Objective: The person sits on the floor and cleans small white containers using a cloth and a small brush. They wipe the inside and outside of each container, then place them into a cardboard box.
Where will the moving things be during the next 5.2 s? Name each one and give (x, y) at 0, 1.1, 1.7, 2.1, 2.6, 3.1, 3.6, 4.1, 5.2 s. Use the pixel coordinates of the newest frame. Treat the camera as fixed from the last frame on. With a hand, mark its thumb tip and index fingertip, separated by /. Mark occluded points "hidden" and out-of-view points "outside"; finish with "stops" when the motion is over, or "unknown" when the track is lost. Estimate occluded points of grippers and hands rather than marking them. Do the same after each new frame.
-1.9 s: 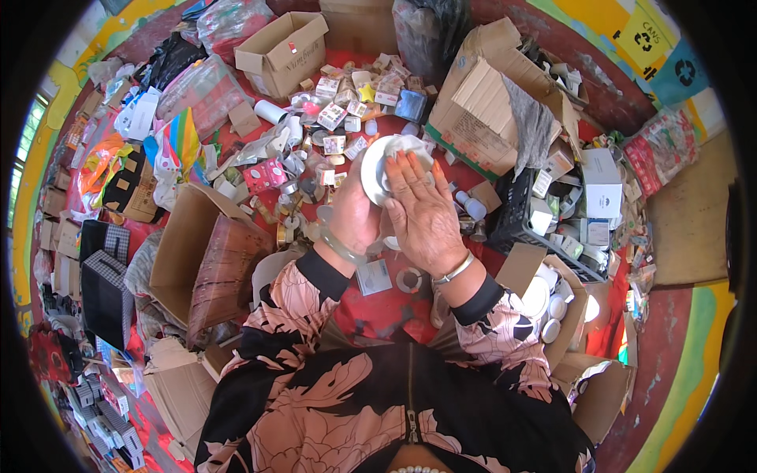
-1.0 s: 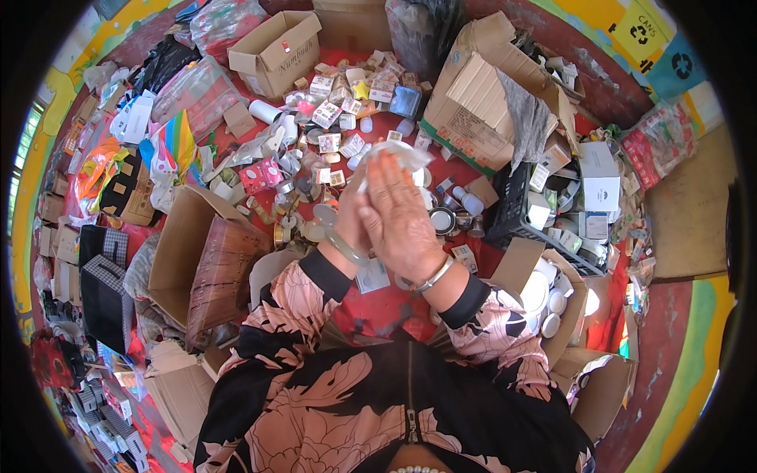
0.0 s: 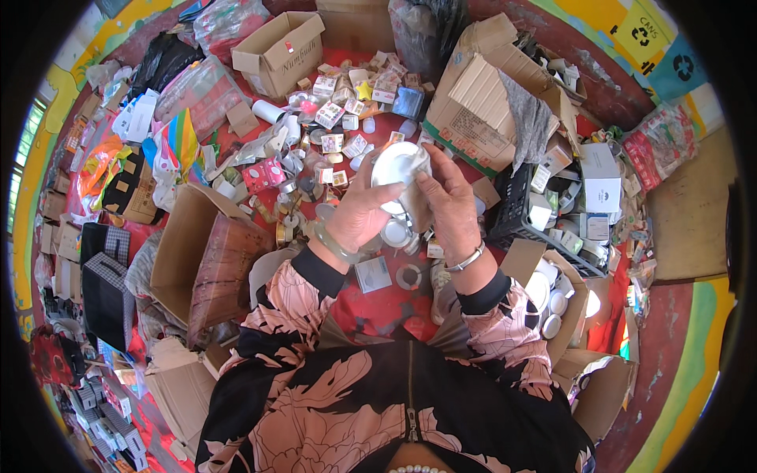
round white downlight fixture: (396, 176) (414, 174) (409, 186) (412, 168) (376, 159) (395, 178) (398, 181) (412, 217) (417, 208)
grayish white cleaning cloth: (418, 192) (432, 196) (426, 199) (457, 166) (407, 226) (472, 181) (428, 201) (436, 204) (442, 209)
left hand: (391, 172)/(399, 143) (395, 182)/(391, 152) (402, 195)/(403, 164) (397, 179)/(392, 136) (344, 152)/(372, 130) (353, 153)/(401, 149) (358, 153)/(395, 153) (400, 176)/(402, 207) (402, 180)/(407, 185)
right hand: (423, 172)/(424, 149) (435, 190)/(440, 176) (428, 202)/(432, 183) (437, 191)/(441, 179) (420, 216)/(418, 198) (504, 153)/(501, 141) (437, 188)/(432, 164) (436, 196)/(431, 192) (435, 182)/(428, 177)

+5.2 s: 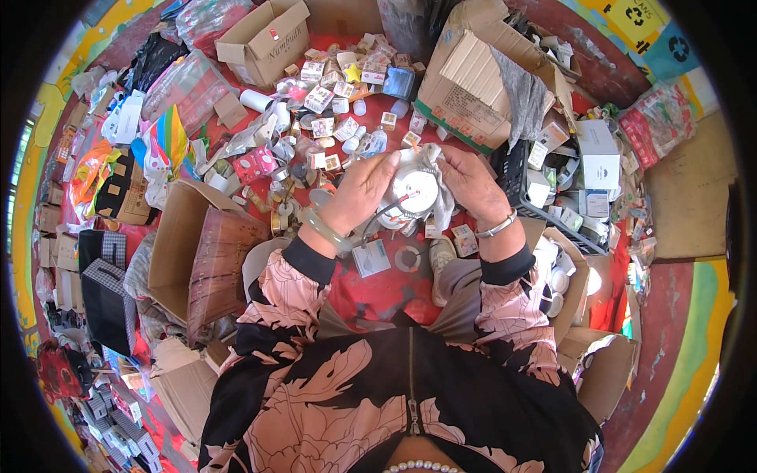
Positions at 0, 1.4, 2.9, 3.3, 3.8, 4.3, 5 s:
round white downlight fixture: (413, 189) (408, 197) (415, 187) (415, 180) (427, 178) (437, 186) (396, 140)
grayish white cleaning cloth: (439, 189) (423, 172) (424, 159) (421, 150) (445, 151) (458, 158) (419, 199)
left hand: (396, 161)/(402, 166) (388, 163)/(394, 172) (398, 160)/(403, 170) (393, 160)/(405, 161) (403, 164)/(408, 153) (410, 177)/(416, 168) (367, 145)/(377, 137)
right hand: (431, 162)/(423, 157) (420, 163)/(414, 160) (433, 161)/(430, 163) (438, 145)/(434, 146) (454, 139)/(436, 140) (455, 147)/(435, 138) (419, 163)/(411, 162)

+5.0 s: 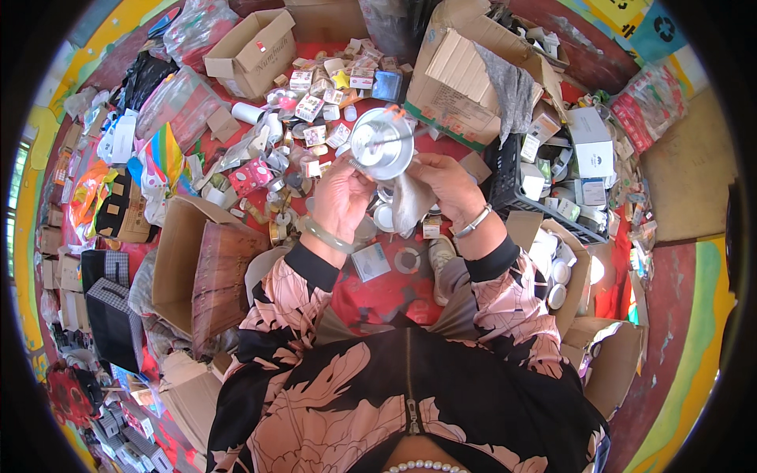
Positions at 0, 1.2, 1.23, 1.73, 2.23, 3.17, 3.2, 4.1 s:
round white downlight fixture: (382, 144) (410, 176) (410, 179) (414, 193) (406, 188) (406, 185) (406, 185) (407, 174)
grayish white cleaning cloth: (409, 201) (424, 148) (422, 158) (423, 176) (431, 186) (430, 184) (430, 184) (441, 173)
left hand: (354, 152)/(363, 143) (388, 177)/(394, 161) (389, 178)/(395, 163) (400, 175)/(400, 177) (389, 170)/(389, 169) (391, 160)/(388, 177) (390, 160)/(388, 177) (373, 141)/(390, 142)
right hand: (407, 166)/(400, 165) (442, 151)/(434, 138) (438, 157)/(430, 144) (430, 175)/(412, 157) (433, 181)/(417, 163) (431, 177)/(416, 160) (431, 178)/(415, 161) (437, 163)/(425, 156)

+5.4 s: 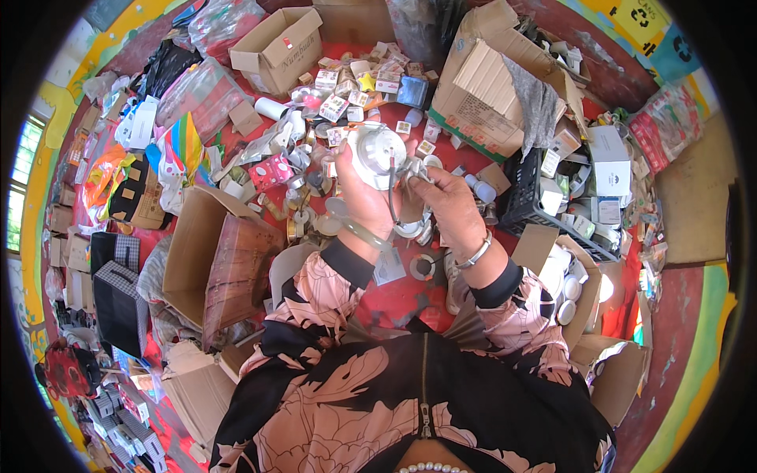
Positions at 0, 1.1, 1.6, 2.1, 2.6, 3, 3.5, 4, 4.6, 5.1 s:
round white downlight fixture: (378, 155) (392, 158) (392, 156) (386, 157) (410, 169) (431, 175) (417, 174) (404, 176) (415, 178) (405, 169)
grayish white cleaning cloth: (412, 189) (395, 213) (399, 213) (471, 139) (436, 176) (456, 157) (508, 178) (448, 148) (418, 191) (505, 133)
left hand: (341, 143)/(380, 121) (348, 140)/(412, 133) (349, 138)/(413, 132) (337, 135)/(399, 123) (367, 153)/(415, 138) (405, 191)/(436, 145) (371, 158)/(422, 150) (344, 156)/(417, 134) (388, 152)/(434, 160) (346, 142)/(419, 136)
right hand: (413, 182)/(405, 182) (410, 210)/(398, 203) (416, 204)/(399, 192) (486, 154)/(481, 138) (442, 187)/(438, 167) (473, 171)/(473, 154) (529, 171)/(512, 144) (477, 172)/(484, 149) (423, 194)/(420, 175) (528, 145)/(528, 125)

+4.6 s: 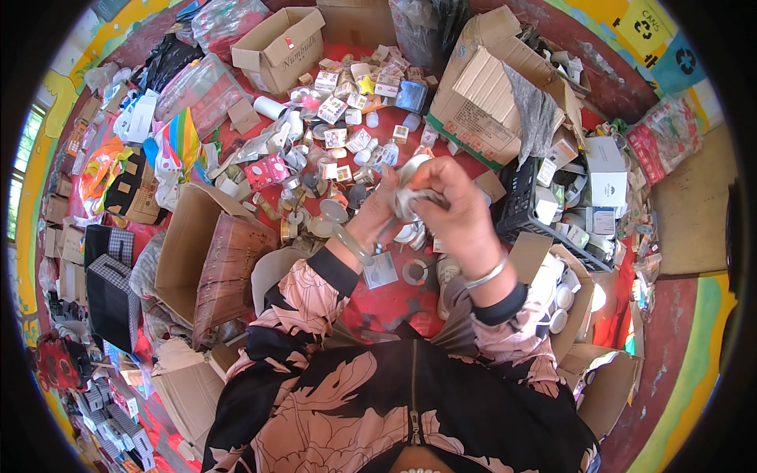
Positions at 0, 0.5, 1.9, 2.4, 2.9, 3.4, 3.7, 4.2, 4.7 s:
round white downlight fixture: (409, 184) (400, 175) (384, 164) (438, 155) (402, 175) (386, 169) (403, 181) (412, 192) (391, 180)
grayish white cleaning cloth: (412, 197) (502, 142) (432, 159) (465, 189) (434, 203) (473, 155) (436, 187) (438, 165) (409, 176)
left hand: (383, 157)/(429, 166) (341, 146)/(415, 142) (335, 147)/(387, 136) (369, 151)/(382, 137) (358, 158)/(402, 142) (331, 151)/(385, 136) (343, 157)/(407, 146) (367, 160)/(418, 156) (350, 147)/(404, 145)
right hand: (416, 201)/(414, 182) (524, 154)/(525, 134) (438, 191)/(441, 167) (473, 149)/(472, 145) (436, 166)/(434, 160) (494, 151)/(488, 128) (443, 175)/(450, 165) (447, 176)/(445, 162) (423, 202)/(413, 191)

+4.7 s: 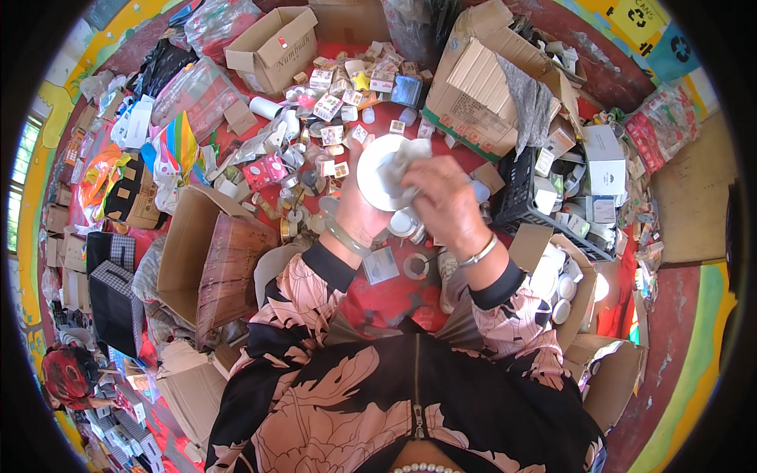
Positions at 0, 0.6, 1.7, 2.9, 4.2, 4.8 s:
round white downlight fixture: (387, 173) (399, 186) (389, 176) (385, 172) (458, 272) (551, 318)
grayish white cleaning cloth: (405, 168) (404, 182) (455, 154) (393, 182) (480, 333) (532, 333)
left hand: (345, 142)/(399, 138) (374, 150)/(416, 155) (358, 144)/(398, 141) (355, 140)/(391, 141) (433, 230)/(474, 233) (359, 218)/(377, 222)
right hand: (419, 193)/(409, 183) (411, 189)/(404, 173) (472, 156)/(475, 142) (409, 202)/(398, 195) (486, 301)/(481, 301) (550, 329)/(547, 326)

